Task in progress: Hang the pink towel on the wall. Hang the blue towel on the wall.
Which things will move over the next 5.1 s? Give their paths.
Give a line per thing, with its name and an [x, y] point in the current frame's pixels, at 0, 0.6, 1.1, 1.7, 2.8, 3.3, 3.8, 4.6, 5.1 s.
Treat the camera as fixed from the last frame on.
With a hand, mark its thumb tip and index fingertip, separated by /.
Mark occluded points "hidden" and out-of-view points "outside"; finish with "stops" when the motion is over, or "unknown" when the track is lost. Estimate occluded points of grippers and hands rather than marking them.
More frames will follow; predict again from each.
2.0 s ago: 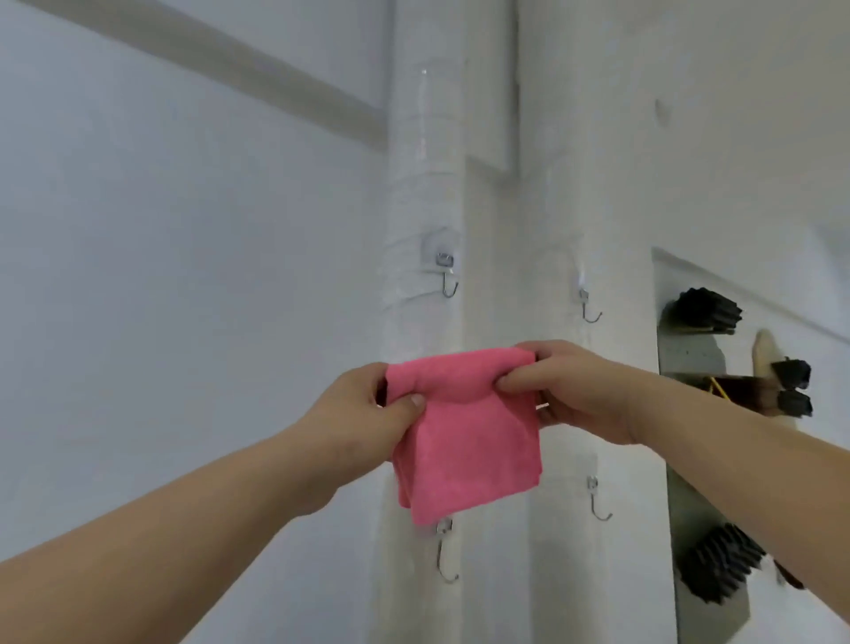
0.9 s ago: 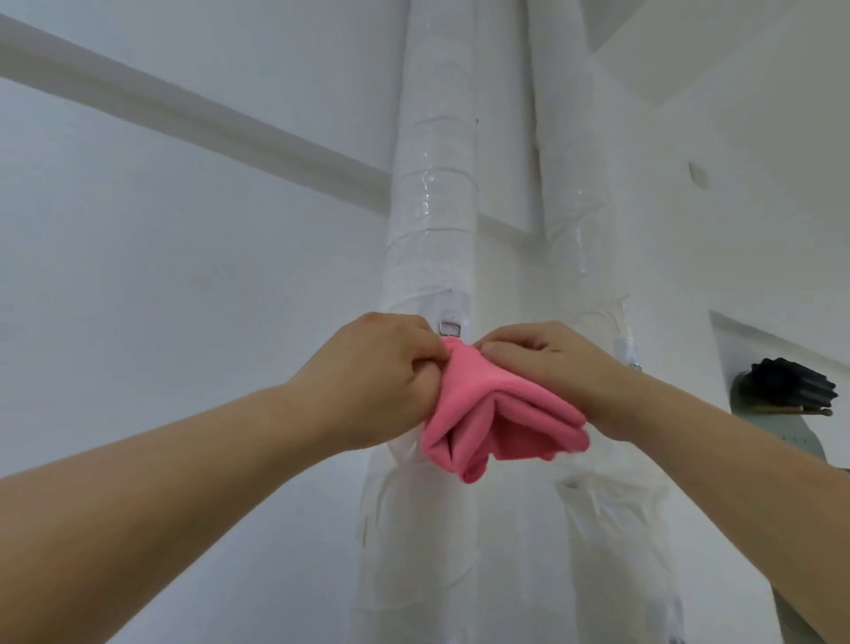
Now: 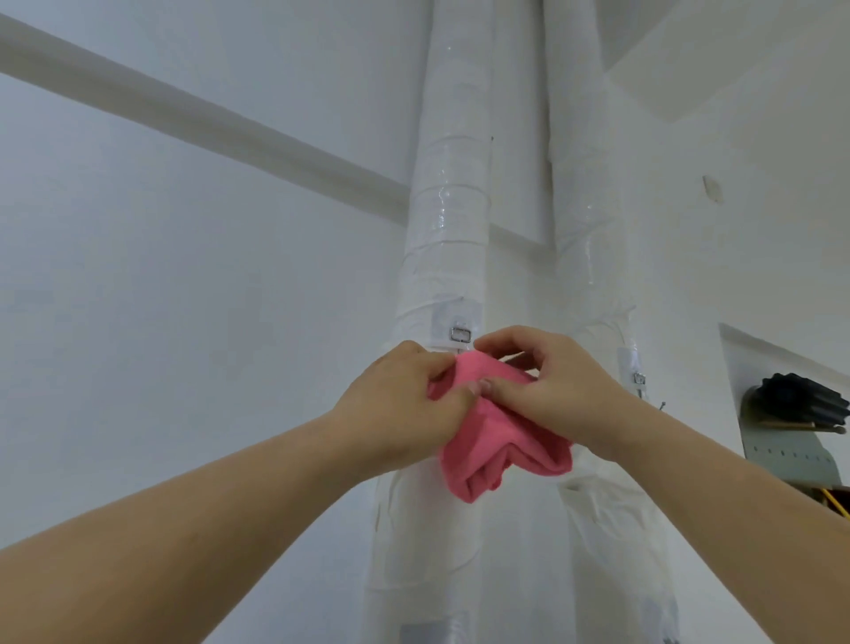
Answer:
pink towel: [494, 425] [493, 422] [480, 410] stops
left hand: [474, 385]/[464, 396] [474, 393]/[468, 379] [419, 356]/[432, 342] outside unknown
right hand: [478, 379]/[470, 348] [473, 380]/[469, 360] [496, 342]/[479, 338] [488, 576]/[507, 612] unknown

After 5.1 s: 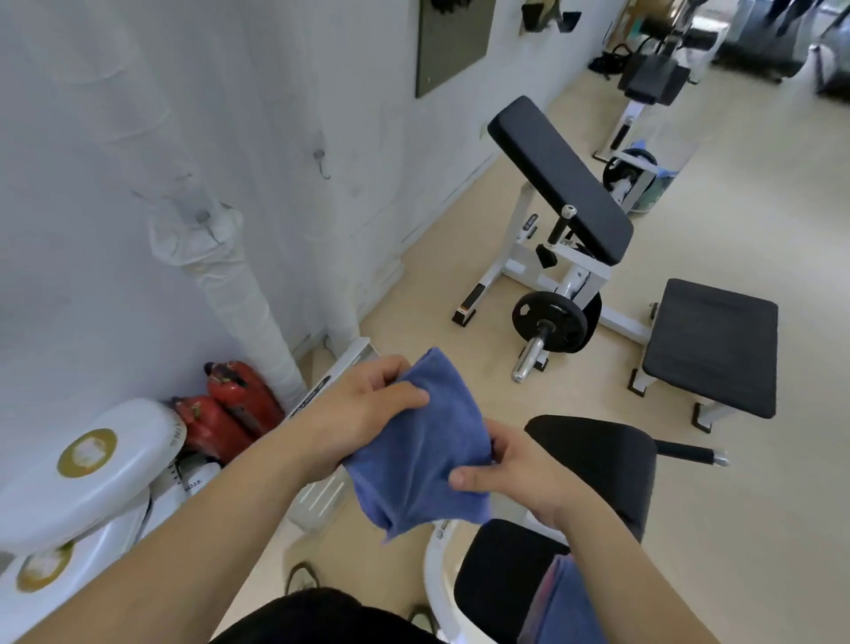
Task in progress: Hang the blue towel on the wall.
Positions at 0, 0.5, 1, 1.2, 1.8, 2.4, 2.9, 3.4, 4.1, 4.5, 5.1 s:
blue towel: [422, 449] [353, 443] [277, 327] [269, 293] [237, 178] outside outside outside outside outside outside
left hand: [425, 395]/[408, 404] [280, 388]/[288, 390] [272, 349]/[276, 301] [269, 323]/[277, 281] [173, 137]/[185, 142] outside outside outside outside outside outside
right hand: [447, 469]/[446, 443] [419, 451]/[421, 448] [285, 320]/[258, 330] [277, 265]/[271, 287] [260, 139]/[236, 143] outside outside outside outside outside outside

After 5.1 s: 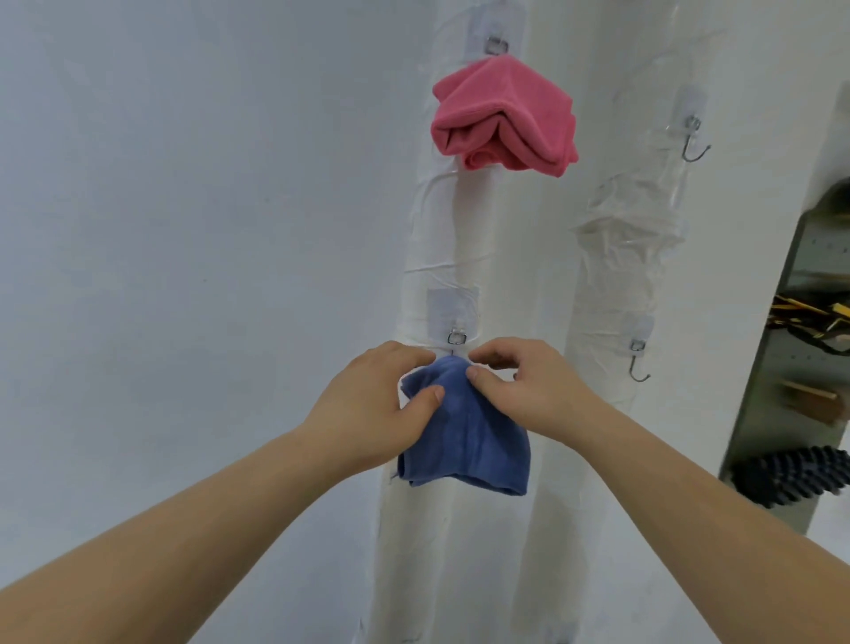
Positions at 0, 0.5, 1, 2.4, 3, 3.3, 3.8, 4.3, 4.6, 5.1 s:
blue towel: hidden hidden hidden hidden hidden hidden outside [701, 468] [672, 387] [653, 409]
left hand: [434, 385]/[438, 354] [433, 579]/[443, 588] outside unknown
right hand: [471, 368]/[465, 358] [519, 517]/[514, 537] outside unknown

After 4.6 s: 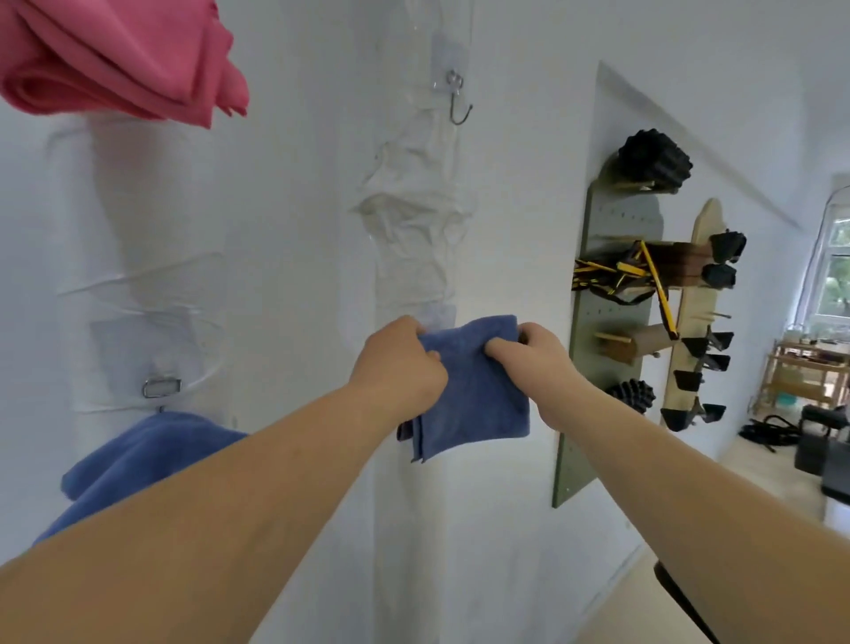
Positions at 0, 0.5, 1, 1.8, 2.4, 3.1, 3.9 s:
blue towel: [467, 385] [458, 409] [476, 428] [485, 421] [473, 414] [470, 416] [448, 429]
left hand: [429, 351]/[424, 350] [417, 371]/[403, 359] [468, 372]/[455, 368] [451, 383]/[448, 370] [443, 380]/[454, 371] [425, 418]/[424, 399] outside
right hand: [493, 344]/[494, 350] [469, 362]/[464, 352] [462, 382]/[444, 358] [468, 383]/[448, 349] [461, 391]/[440, 370] [472, 372]/[451, 344] outside

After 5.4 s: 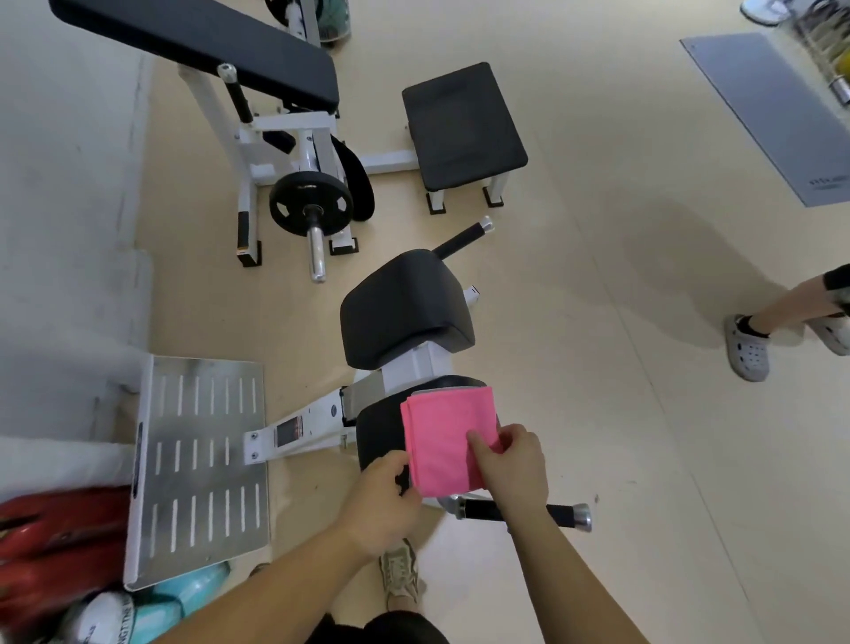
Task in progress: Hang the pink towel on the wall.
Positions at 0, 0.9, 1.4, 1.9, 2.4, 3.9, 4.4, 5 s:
pink towel: [449, 438] [271, 452] outside outside outside outside outside outside
left hand: [422, 486]/[427, 462] [232, 486]/[225, 420] outside outside outside outside outside outside
right hand: [472, 432]/[492, 443] [210, 484]/[189, 473] outside outside outside outside outside outside

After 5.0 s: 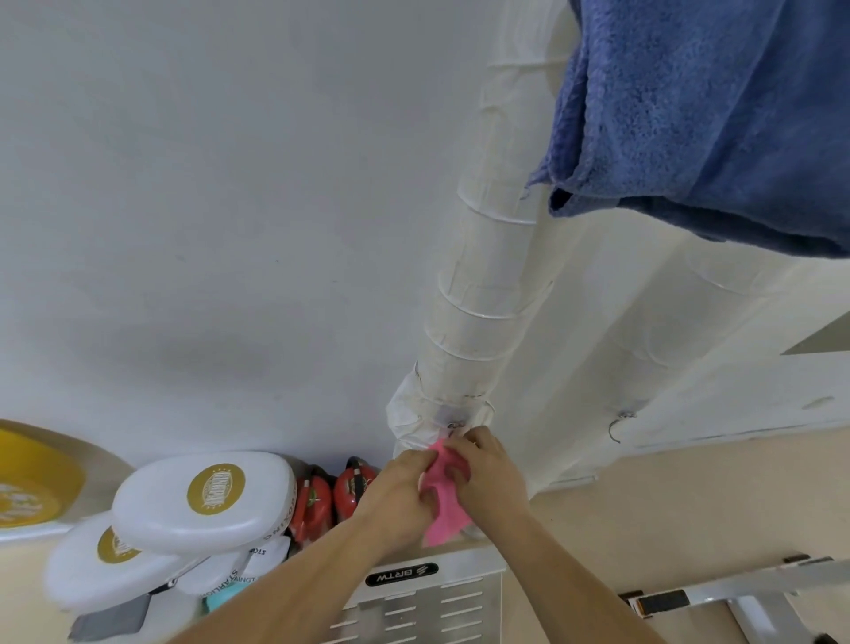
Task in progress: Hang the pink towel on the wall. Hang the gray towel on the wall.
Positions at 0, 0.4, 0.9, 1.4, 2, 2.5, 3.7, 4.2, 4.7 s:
pink towel: [444, 494] [435, 495] [438, 481] [449, 477] [442, 479] stops
left hand: [429, 480]/[445, 456] [423, 483]/[430, 452] [422, 480]/[426, 452] [425, 500]/[443, 508] outside outside outside outside [611, 595]/[620, 595]
right hand: [451, 465]/[443, 446] [446, 470]/[439, 462] [467, 474]/[449, 441] [493, 474]/[483, 469] outside unknown

